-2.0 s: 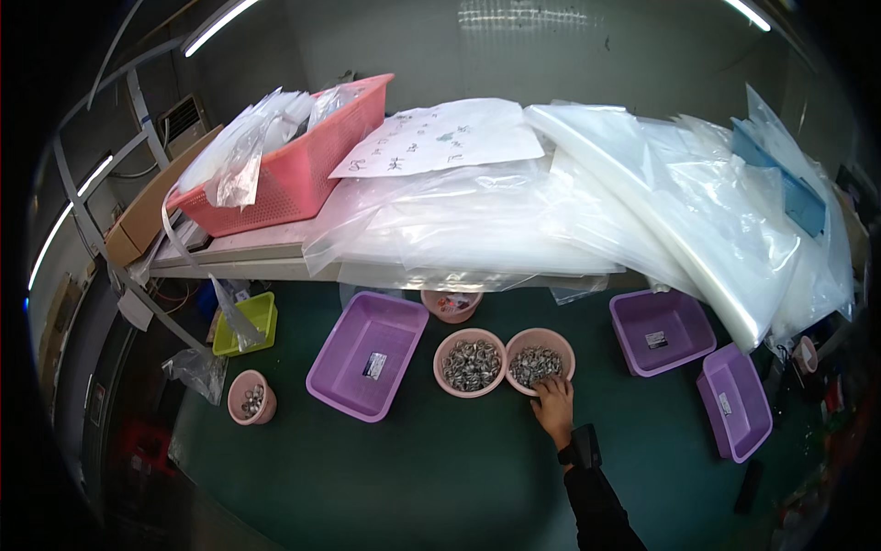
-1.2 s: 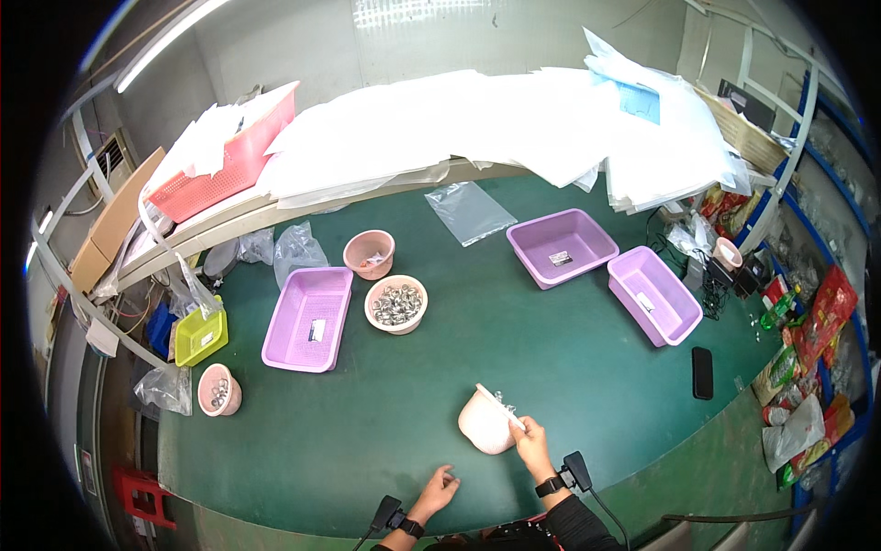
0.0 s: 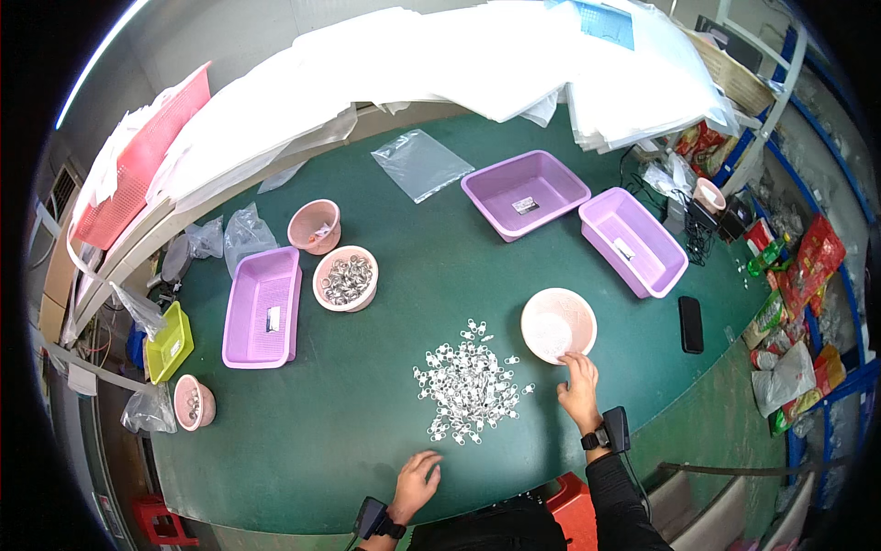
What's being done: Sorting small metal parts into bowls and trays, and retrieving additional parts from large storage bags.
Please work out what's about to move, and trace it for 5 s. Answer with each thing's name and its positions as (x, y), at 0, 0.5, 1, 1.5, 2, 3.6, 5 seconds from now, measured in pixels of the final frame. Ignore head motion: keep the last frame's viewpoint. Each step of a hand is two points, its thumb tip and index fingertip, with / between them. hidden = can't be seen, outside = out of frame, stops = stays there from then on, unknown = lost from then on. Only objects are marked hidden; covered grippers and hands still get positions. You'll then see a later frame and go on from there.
left hand: (437, 470)/(439, 458) (464, 533)/(466, 530) (529, 511)/(519, 505) (508, 510)/(498, 506) (484, 503)/(476, 498) (502, 481)/(496, 462) (557, 466)/(541, 456)
right hand: (566, 382)/(565, 359) (596, 459)/(603, 441) (619, 404)/(621, 394) (616, 412)/(619, 399) (618, 414)/(620, 402) (631, 404)/(634, 391) (686, 396)/(681, 391)

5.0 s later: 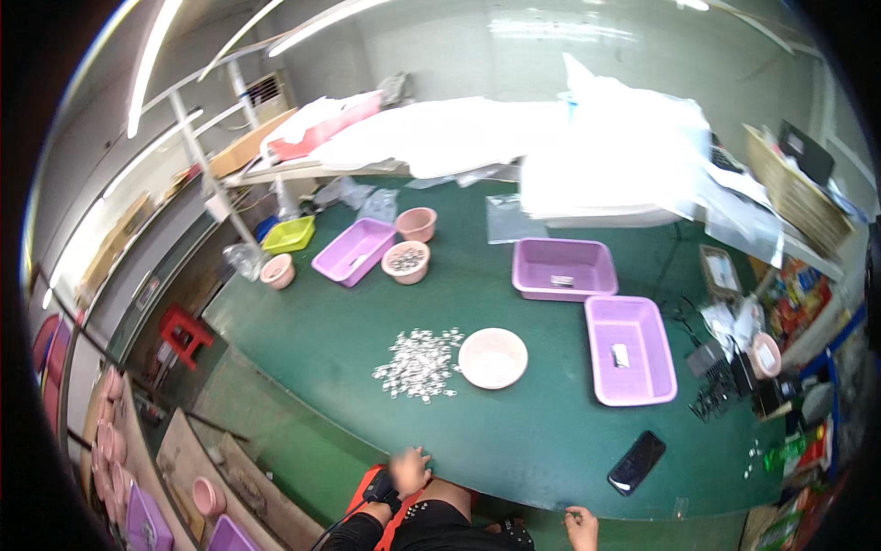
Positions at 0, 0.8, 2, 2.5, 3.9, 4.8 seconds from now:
purple plastic tray: (628, 351) (628, 351) (628, 351) (628, 351) (700, 391) (643, 360)
red peel-off pencil: hidden hidden hidden hidden (617, 353) (553, 419)
left hand: (429, 473)/(427, 457) (392, 448)/(386, 436) (385, 447)/(362, 425) (376, 446)/(354, 421) (471, 421)/(473, 406) (542, 423)/(539, 423)
right hand: (569, 515)/(571, 508) (584, 466)/(586, 461) (549, 480)/(567, 457) (534, 498)/(551, 470) (666, 470)/(671, 467) (634, 444)/(634, 431)

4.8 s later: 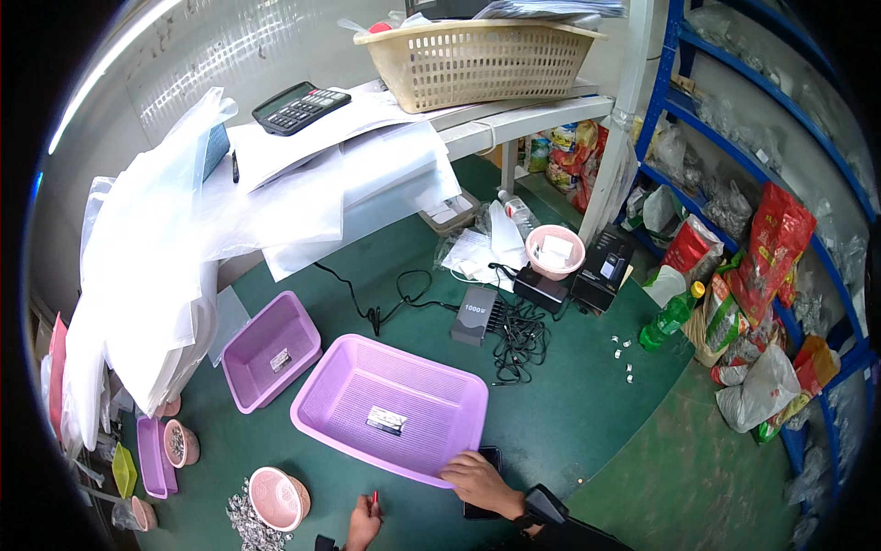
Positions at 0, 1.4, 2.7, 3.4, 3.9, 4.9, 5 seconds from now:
purple plastic tray: (390, 410) (319, 445) stops
purple plastic tray: (156, 456) (156, 456) (156, 456) (156, 456) (156, 456) (153, 527) (170, 534)
red peel-off pencil: (374, 501) outside outside outside outside outside outside
left hand: (375, 502)/(374, 501) outside outside outside outside outside outside
right hand: (457, 486)/(445, 477) outside outside outside outside (214, 550)/outside (211, 548)/outside

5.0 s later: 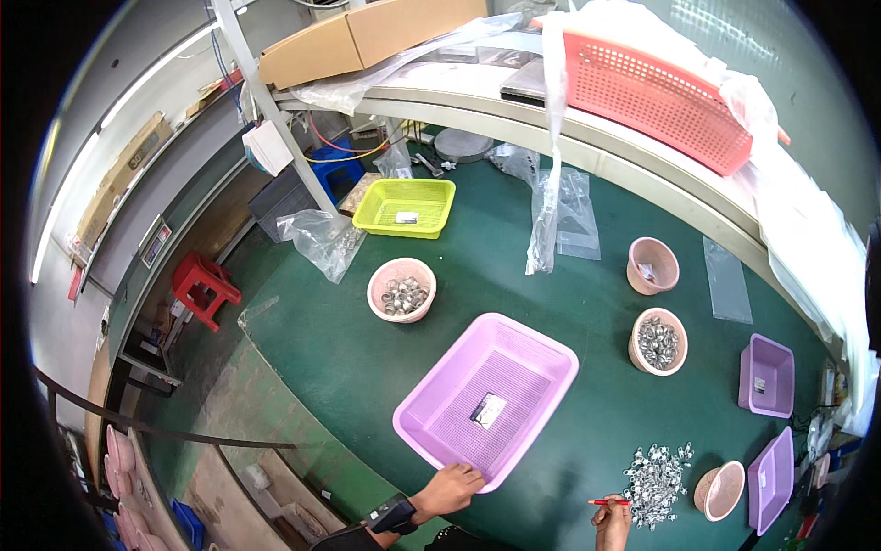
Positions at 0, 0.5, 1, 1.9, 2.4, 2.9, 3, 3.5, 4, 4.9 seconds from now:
purple plastic tray: (771, 479) (771, 479) (771, 479) (771, 479) (771, 479) (767, 471) (780, 464) (770, 462) stops
purple plastic tray: (486, 401) (551, 437) stops
red peel-off pencil: (610, 503) (611, 496) (598, 497) outside outside outside outside outside hidden hidden
pink bowl with a few metal parts: (402, 291) (399, 293) (371, 324) (399, 336) stops
pink bowl full of metal parts: (658, 342) (658, 342) (658, 342) (635, 356) (654, 378) stops
left hand: (467, 489)/(478, 483) (399, 325)/(398, 316) (364, 366)/(367, 356) (604, 380)/(610, 374) (711, 487)/(724, 477) (739, 492)/(743, 488) (756, 484)/(759, 481) (747, 482)/(748, 477) (773, 520)/(772, 516) (796, 519)/(799, 513)
right hand: (616, 498)/(603, 502) (617, 492)/(603, 497) (602, 496)/(596, 495) outside outside outside outside outside unknown

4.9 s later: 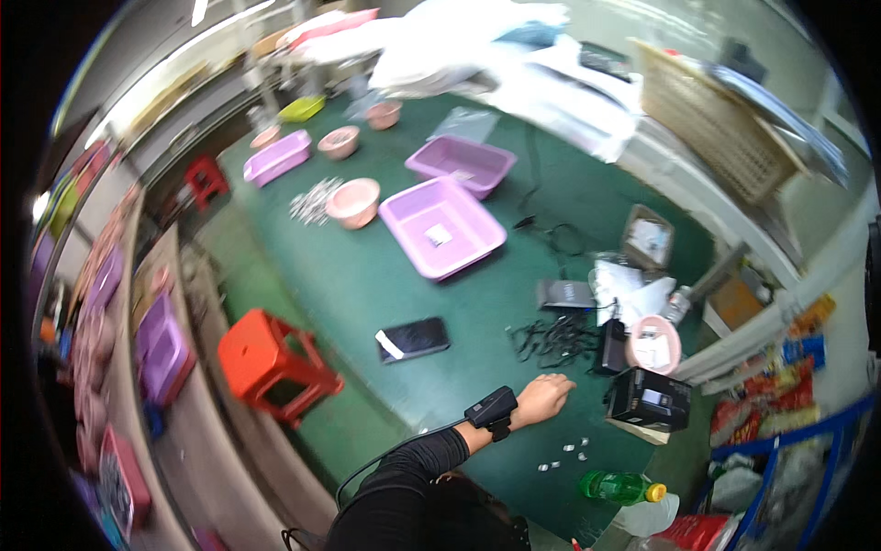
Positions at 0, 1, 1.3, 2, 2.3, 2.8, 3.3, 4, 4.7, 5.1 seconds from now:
red peel-off pencil: (575, 544) outside outside outside outside (438, 544) (424, 497) (299, 382) (319, 378) (331, 384)
left hand: (564, 396)/(571, 386) outside outside outside outside outside/(443, 541) (418, 499)/(436, 504) (305, 386)/(317, 379) (310, 375)/(324, 394) (334, 379)/(343, 394)
right hand: outside outside outside outside outside (446, 537)/(444, 536) (431, 485)/(424, 483) (317, 378)/(317, 366) (330, 376)/(330, 375) (350, 381)/(350, 380)

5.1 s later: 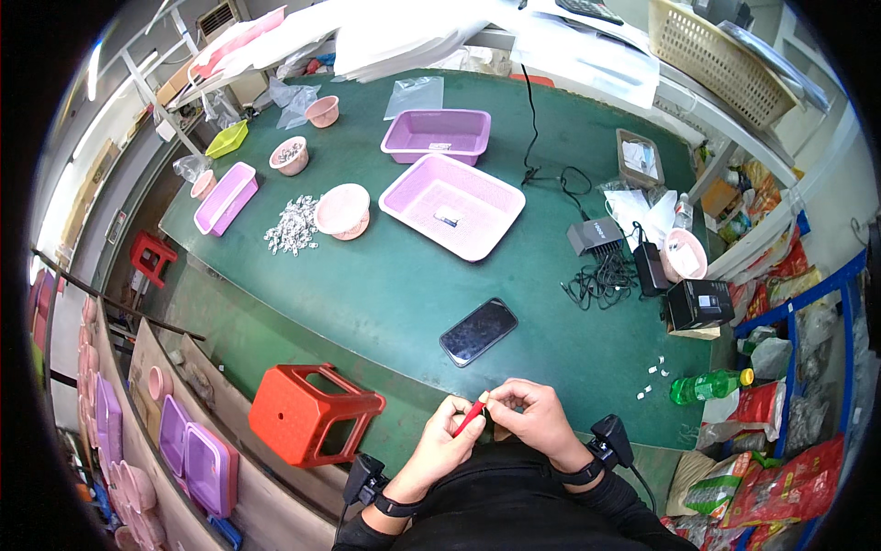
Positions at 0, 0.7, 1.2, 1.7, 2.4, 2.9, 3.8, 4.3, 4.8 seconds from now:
red peel-off pencil: (468, 417) (473, 403) (491, 420) (510, 422) (528, 425) (527, 402) (548, 353) (550, 368) (503, 357)
tan curled paper strip: hidden (495, 385) (541, 378) (585, 373) (643, 357) (588, 374) (573, 336) (594, 330) (642, 331)
left hand: (471, 411)/(483, 419) (463, 387)/(480, 414) (493, 402)/(495, 432) (510, 400)/(499, 434) (532, 406)/(517, 438) (528, 384)/(518, 416) (546, 343)/(541, 370) (548, 350)/(540, 382) (499, 340)/(496, 374)
right hand: (491, 403)/(488, 402) (506, 391)/(506, 388) (563, 364)/(568, 360) (634, 341)/(640, 336) (705, 309)/(709, 307) (706, 315)/(702, 313) (573, 343)/(571, 336) (616, 315)/(614, 313) (648, 314)/(649, 338)

